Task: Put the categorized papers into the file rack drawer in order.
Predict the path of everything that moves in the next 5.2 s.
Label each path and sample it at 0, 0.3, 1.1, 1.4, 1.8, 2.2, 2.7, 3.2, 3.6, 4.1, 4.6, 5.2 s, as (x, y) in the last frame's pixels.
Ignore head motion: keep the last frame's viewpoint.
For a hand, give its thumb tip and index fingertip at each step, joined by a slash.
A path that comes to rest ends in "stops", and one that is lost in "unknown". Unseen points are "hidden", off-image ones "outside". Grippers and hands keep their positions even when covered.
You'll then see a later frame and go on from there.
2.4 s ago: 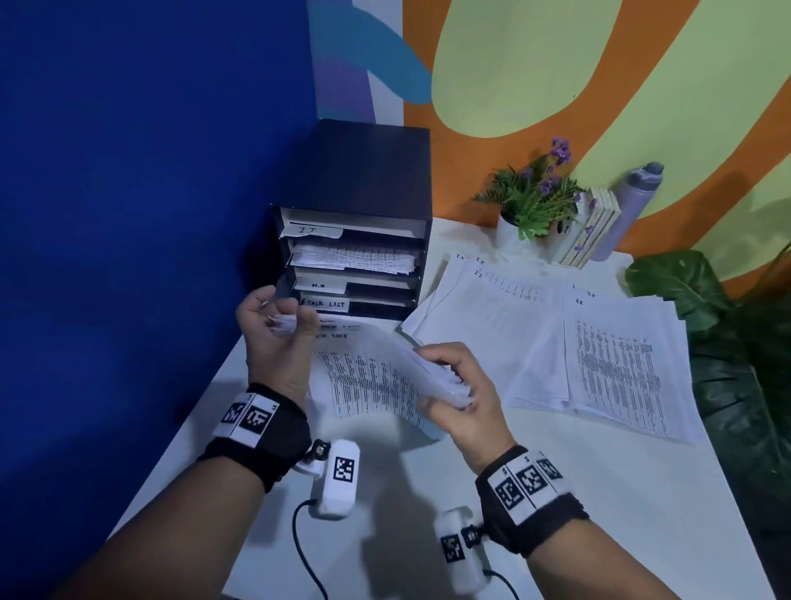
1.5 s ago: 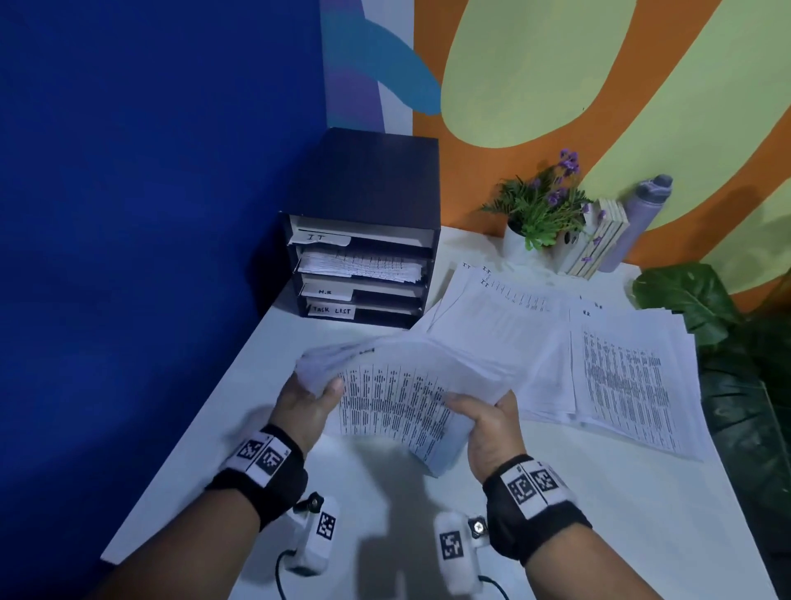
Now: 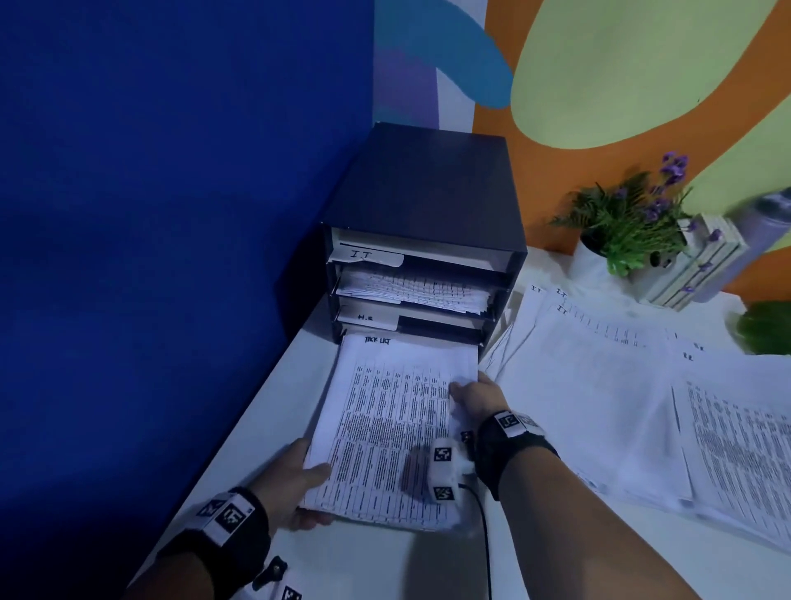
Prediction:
paper stack marked Task List: (393, 427) (389, 400) (408, 342) stops
paper stack marked I.T.: (587, 390) (587, 390) (587, 390) (587, 390) (607, 392) (615, 393) (540, 516) (480, 536) (481, 434) (478, 462) (439, 460) (431, 476)
left hand: (332, 461)/(335, 452) (329, 417)/(331, 406) (372, 360)/(367, 340) (442, 381)/(443, 375) (514, 383)/(516, 391) (542, 398)/(529, 404) (472, 552)/(462, 536) (404, 537)/(397, 503) (389, 452)/(369, 413) (384, 454)/(361, 410) (384, 473)/(346, 407) (343, 439)/(326, 423)
right hand: (454, 393)/(461, 380) (445, 363)/(453, 369) (446, 376)/(443, 366) (607, 415)/(612, 393) (650, 467)/(651, 439) (648, 466)/(655, 460) (612, 454)/(632, 451) (533, 507)/(538, 497) (574, 462)/(567, 432) (567, 481)/(601, 392) (588, 456)/(527, 352) (548, 461)/(600, 336)

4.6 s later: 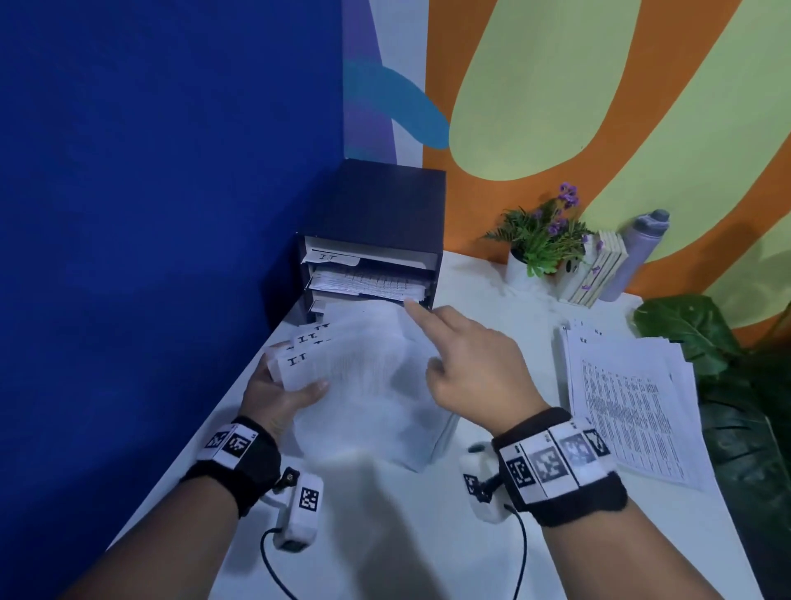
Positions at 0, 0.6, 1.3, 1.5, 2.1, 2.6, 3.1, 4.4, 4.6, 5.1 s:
paper stack marked I.T.: (368, 381) (359, 385) (368, 378) (368, 377) (380, 392) (347, 371) (355, 315) (370, 257) stops
left hand: (331, 388)/(308, 351) (305, 370)/(295, 362) (302, 395)/(289, 346) (309, 381)/(304, 338) (331, 388)/(323, 363) (297, 361)/(294, 342) (286, 329)/(293, 319) (392, 378)/(387, 359) (432, 411)/(426, 395) (453, 431)/(448, 414)
right hand: (440, 356)/(408, 300) (431, 373)/(458, 294) (430, 391)/(442, 339) (430, 384)/(433, 339) (427, 400)/(427, 369) (405, 323)/(399, 317) (411, 283)/(425, 295) (622, 409)/(642, 401) (660, 442)/(701, 444) (659, 461)/(707, 466)

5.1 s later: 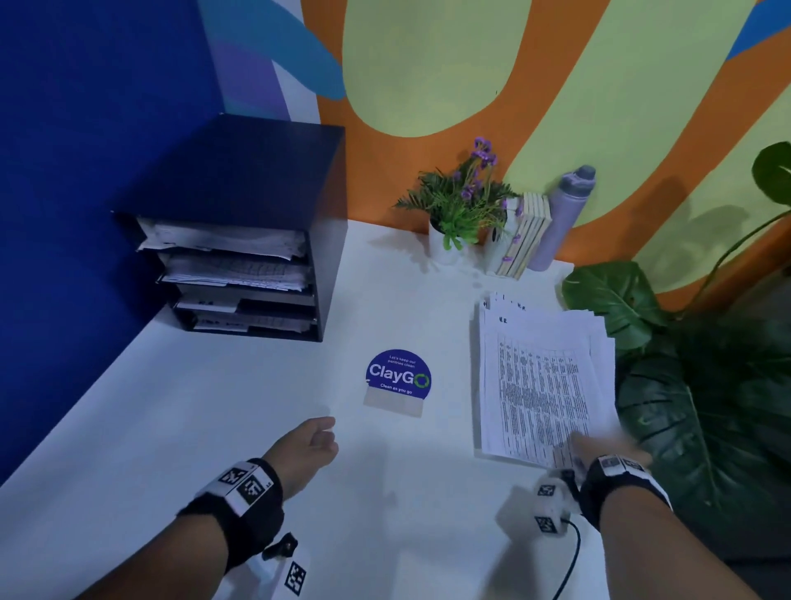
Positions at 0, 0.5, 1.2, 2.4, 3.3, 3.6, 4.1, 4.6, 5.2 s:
paper stack marked H.R.: (546, 384) (524, 377) (313, 495) (157, 438) (166, 450) (156, 454) (184, 457) (190, 453) (196, 381)
left hand: (333, 445)/(334, 421) (308, 446)/(311, 423) (249, 483)/(257, 446) (139, 395)/(123, 393) (104, 400)/(127, 380) (107, 407)/(98, 361) (147, 416)/(127, 421) (135, 465)/(142, 444) (117, 407)/(127, 401)
right hand: (574, 447)/(623, 448) (545, 436)/(564, 439) (368, 484)/(383, 474) (269, 403)/(236, 321) (270, 406)/(347, 312) (264, 441)/(292, 376) (252, 447)/(274, 399) (278, 393)/(279, 381) (279, 346)/(288, 354)

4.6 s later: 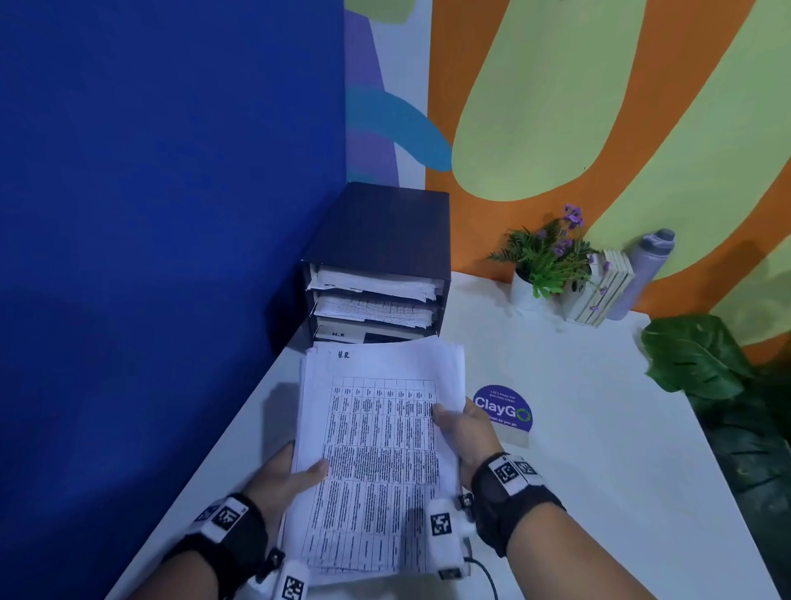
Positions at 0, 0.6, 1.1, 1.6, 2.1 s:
paper stack marked H.R.: (377, 455) (357, 399) (354, 381) (364, 350) (368, 347)
left hand: (331, 462)/(326, 447) (298, 416)/(301, 412) (297, 397)/(299, 389) (320, 388)/(312, 358) (333, 389)/(328, 377)
right hand: (432, 412)/(433, 402) (414, 374)/(417, 382) (411, 351)/(427, 355) (397, 371)/(421, 364) (402, 364)/(415, 360)

